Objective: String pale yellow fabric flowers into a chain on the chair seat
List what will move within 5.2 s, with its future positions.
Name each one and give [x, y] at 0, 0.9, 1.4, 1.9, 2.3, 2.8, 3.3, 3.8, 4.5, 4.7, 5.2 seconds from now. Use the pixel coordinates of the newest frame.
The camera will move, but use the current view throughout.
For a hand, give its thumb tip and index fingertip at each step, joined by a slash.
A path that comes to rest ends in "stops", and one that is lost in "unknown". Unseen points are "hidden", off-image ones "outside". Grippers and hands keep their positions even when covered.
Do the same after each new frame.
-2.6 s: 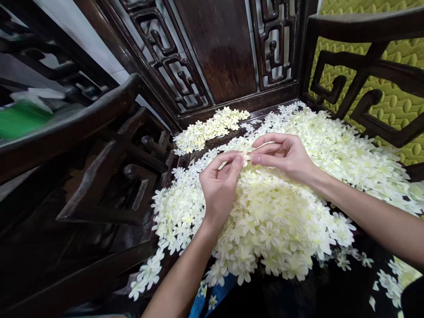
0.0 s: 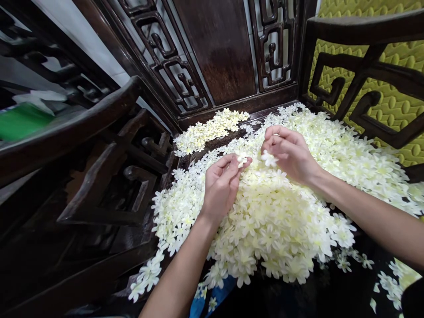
left hand: [243, 160]/[245, 162] [244, 160]/[243, 159] [245, 161]/[248, 162] [249, 166]/[248, 164] [248, 169]/[248, 166] [243, 160]/[244, 161] [244, 160]/[245, 162] [244, 160]/[246, 162] [250, 167]/[247, 169] stops
right hand: [266, 152]/[265, 141] [252, 167]/[253, 148] [253, 166]/[257, 146] [256, 163]/[259, 144] [258, 161]/[259, 143] [258, 159]/[260, 141] [252, 166]/[255, 148] [254, 163]/[254, 147] [256, 162]/[258, 146] stops

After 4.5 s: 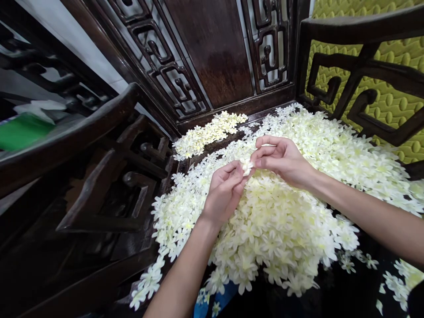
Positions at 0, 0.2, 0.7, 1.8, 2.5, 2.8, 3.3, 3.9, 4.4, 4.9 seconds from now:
small stack of pale yellow fabric flowers: [247, 167] [247, 167] [247, 167] [246, 166] [247, 163] [239, 161] [241, 160] [245, 160] [241, 160] [241, 161]
left hand: [248, 169]/[245, 171] [248, 170]/[246, 171] [248, 170]/[249, 169] [246, 166]/[249, 167] [244, 162]/[242, 159] [234, 158]/[237, 162] [233, 157]/[242, 162] [245, 162]/[244, 157] [242, 162]/[239, 155] [241, 162]/[238, 156]
right hand: [254, 164]/[255, 148] [254, 164]/[255, 148] [256, 165]/[254, 150] [255, 162]/[255, 147] [253, 162]/[257, 150] [259, 151]/[263, 140] [248, 166]/[249, 150] [252, 165]/[254, 145] [250, 164]/[251, 149] [249, 171]/[248, 151]

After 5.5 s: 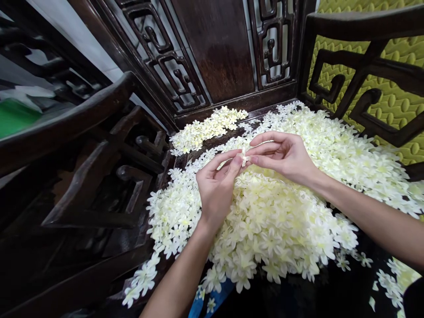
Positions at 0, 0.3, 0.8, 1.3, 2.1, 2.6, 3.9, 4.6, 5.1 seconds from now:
left hand: [243, 158]/[241, 153] [246, 159]/[244, 153] [243, 160]/[239, 153] [243, 160]/[239, 154] [244, 160]/[236, 162] [241, 159]/[232, 163] [242, 161]/[233, 164] [242, 160]/[232, 164] [242, 160]/[228, 170]
right hand: [251, 164]/[250, 146] [251, 162]/[253, 145] [254, 162]/[251, 147] [254, 162]/[252, 147] [252, 165]/[257, 148] [259, 152]/[263, 140] [251, 166]/[254, 150] [251, 165]/[254, 150] [264, 152]/[265, 140]

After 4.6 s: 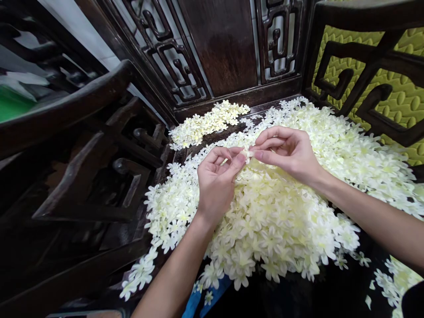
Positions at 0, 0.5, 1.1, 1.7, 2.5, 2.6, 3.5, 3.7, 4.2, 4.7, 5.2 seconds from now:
right hand: [253, 161]/[257, 145] [266, 147]/[268, 136] [252, 162]/[257, 145] [252, 161]/[257, 144] [251, 161]/[256, 143] [251, 162]/[256, 143] [256, 160]/[259, 140] [268, 147]/[266, 134] [259, 154]/[261, 139] [249, 162]/[253, 144] [251, 161]/[258, 144]

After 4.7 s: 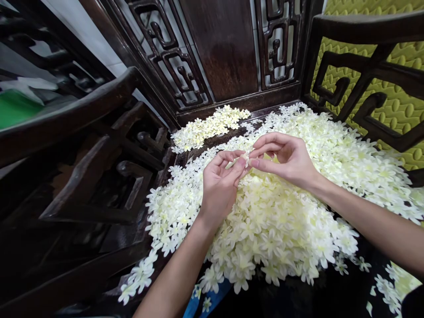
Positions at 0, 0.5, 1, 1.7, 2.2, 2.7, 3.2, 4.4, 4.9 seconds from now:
left hand: [246, 160]/[239, 162] [245, 160]/[236, 166] [243, 159]/[236, 163] [246, 160]/[235, 168] [243, 159]/[235, 167] [245, 160]/[238, 164] [245, 160]/[239, 162] [246, 160]/[240, 163] [228, 150]/[228, 148]
right hand: [250, 166]/[254, 149] [252, 164]/[259, 148] [252, 166]/[252, 148] [254, 165]/[264, 143] [268, 151]/[270, 141] [251, 163]/[256, 147] [255, 164]/[257, 145] [251, 166]/[253, 148] [276, 135]/[274, 137]

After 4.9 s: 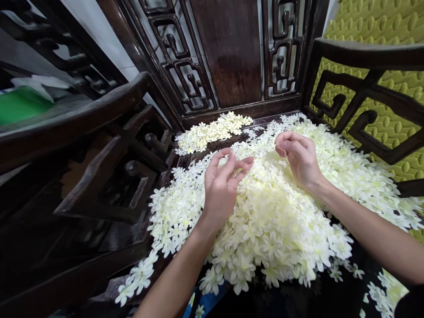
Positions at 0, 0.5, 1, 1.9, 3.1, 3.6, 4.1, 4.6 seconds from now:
small stack of pale yellow fabric flowers: hidden [240, 121] [231, 118] [253, 159] [253, 171] [258, 170] [247, 162] [252, 159]
left hand: [235, 155]/[234, 154] [211, 148]/[208, 144] [207, 147]/[203, 142] [258, 171]/[255, 148] [252, 175]/[262, 158] [263, 179]/[262, 155] [254, 172]/[250, 154] [249, 164]/[245, 157]
right hand: [279, 144]/[277, 145] [241, 130]/[243, 131] [230, 126]/[230, 123] [254, 174]/[242, 159] [257, 170]/[242, 168] [255, 165]/[248, 172] [259, 166]/[256, 153] [258, 160]/[259, 149]

